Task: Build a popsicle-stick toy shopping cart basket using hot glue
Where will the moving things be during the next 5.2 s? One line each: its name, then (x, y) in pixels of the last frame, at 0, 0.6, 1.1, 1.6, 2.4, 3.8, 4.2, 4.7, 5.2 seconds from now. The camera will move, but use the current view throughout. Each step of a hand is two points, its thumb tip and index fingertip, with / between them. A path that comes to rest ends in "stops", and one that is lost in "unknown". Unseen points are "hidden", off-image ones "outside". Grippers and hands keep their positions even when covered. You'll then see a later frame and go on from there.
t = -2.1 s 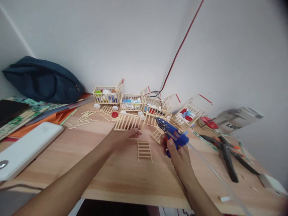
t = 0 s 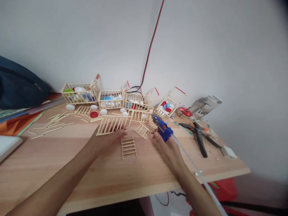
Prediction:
blue hot glue gun: (162, 127) (158, 130) (155, 133) (152, 133) (153, 132) stops
right hand: (155, 132)/(155, 133) (151, 135)/(147, 143) (148, 139)/(145, 147) (146, 139)/(142, 147) (147, 137)/(143, 148) (149, 137)/(145, 147) (149, 139)/(145, 148) (148, 139)/(145, 148) (148, 138)/(149, 151)

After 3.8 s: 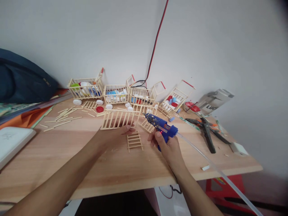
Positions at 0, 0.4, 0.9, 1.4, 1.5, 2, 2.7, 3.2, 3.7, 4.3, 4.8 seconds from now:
right hand: (156, 131)/(151, 141) (155, 133)/(151, 142) (154, 132)/(152, 142) (155, 131)/(155, 145) (155, 132)/(156, 145) (154, 132)/(158, 145) (154, 132)/(156, 141) (153, 132)/(157, 143) (154, 132)/(160, 147) stops

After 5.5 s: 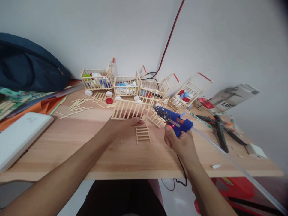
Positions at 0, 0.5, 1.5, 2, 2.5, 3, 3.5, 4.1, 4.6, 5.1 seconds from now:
blue hot glue gun: (174, 119) (186, 122) (171, 128) (174, 131) (171, 130) stops
long wooden stick railing panel: (129, 110) (127, 108) stops
left hand: (142, 116)/(142, 118) (140, 115)/(139, 117) (138, 112)/(138, 111) stops
right hand: (164, 124)/(170, 141) (176, 127)/(175, 142) (163, 134)/(166, 146) (165, 137)/(168, 148) (162, 135)/(165, 145) stops

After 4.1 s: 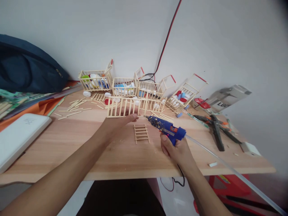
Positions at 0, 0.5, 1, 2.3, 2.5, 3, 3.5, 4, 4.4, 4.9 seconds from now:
blue hot glue gun: (167, 129) (168, 130) (168, 131) (168, 131) (169, 131) (168, 131) (168, 131) (167, 133) (189, 127) (194, 130)
right hand: (160, 134)/(164, 145) (160, 135)/(163, 145) (159, 136)/(163, 145) (159, 137)/(164, 145) (159, 136)/(164, 143) (159, 137)/(163, 144) (158, 137)/(163, 143) (159, 139)/(165, 145) (189, 135)/(190, 130) unknown

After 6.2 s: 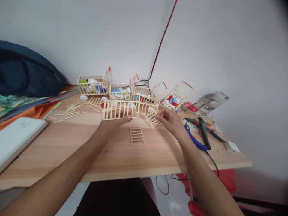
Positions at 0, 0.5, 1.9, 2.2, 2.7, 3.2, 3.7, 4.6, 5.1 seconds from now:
small wooden stick ladder panel: (152, 117) (156, 115) (160, 112) (157, 117) (155, 114) (153, 114) (152, 114) stops
right hand: (156, 116)/(159, 116) (160, 116)/(163, 117) (165, 112)/(165, 110) (163, 118)/(162, 113) (157, 119)/(157, 116) (154, 118)/(154, 115) stops

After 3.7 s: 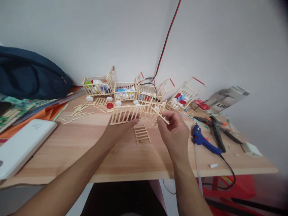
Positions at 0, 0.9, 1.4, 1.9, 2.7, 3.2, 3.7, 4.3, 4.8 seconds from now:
long wooden stick railing panel: (126, 115) (126, 115) (126, 115) (126, 114) (126, 114) (127, 115) (128, 116) (130, 120) (140, 125)
small wooden stick ladder panel: (159, 116) (158, 116) (159, 115) (158, 114) (158, 113) (159, 114) (158, 113) (150, 114) (143, 116)
left hand: (140, 118)/(140, 115) (140, 118)/(139, 115) (140, 119)/(140, 115) (140, 119)/(140, 115) (140, 118)/(140, 115) (141, 119)/(141, 115) (142, 121)/(141, 115) (138, 125)/(137, 119) (135, 117)/(136, 120)
right hand: (160, 119)/(160, 116) (159, 118)/(159, 116) (159, 118)/(159, 115) (160, 117)/(159, 114) (159, 116)/(159, 114) (160, 116)/(160, 114) (160, 115)/(159, 112) (153, 114)/(151, 112) (144, 117)/(141, 117)

